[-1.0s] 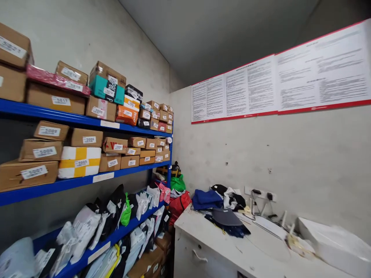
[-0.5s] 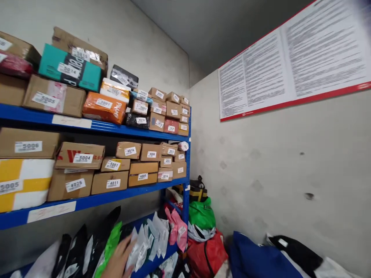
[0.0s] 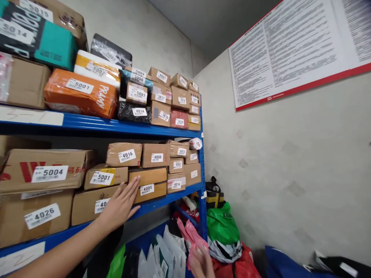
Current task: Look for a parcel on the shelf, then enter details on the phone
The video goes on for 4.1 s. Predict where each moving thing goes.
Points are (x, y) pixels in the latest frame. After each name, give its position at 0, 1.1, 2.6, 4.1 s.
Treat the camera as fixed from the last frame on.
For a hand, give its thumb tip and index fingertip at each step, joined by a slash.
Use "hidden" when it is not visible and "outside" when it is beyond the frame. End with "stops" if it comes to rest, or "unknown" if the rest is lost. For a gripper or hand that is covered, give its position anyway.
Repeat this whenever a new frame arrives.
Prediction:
yellow-brown cardboard box labeled 4005: (148, 185) (147, 186) (150, 190) (152, 193)
small taped cardboard box labeled 4016: (125, 154) (109, 155) stops
left hand: (140, 202)/(141, 182) (128, 162)/(132, 146) (136, 211)/(139, 174) (143, 166)/(154, 142)

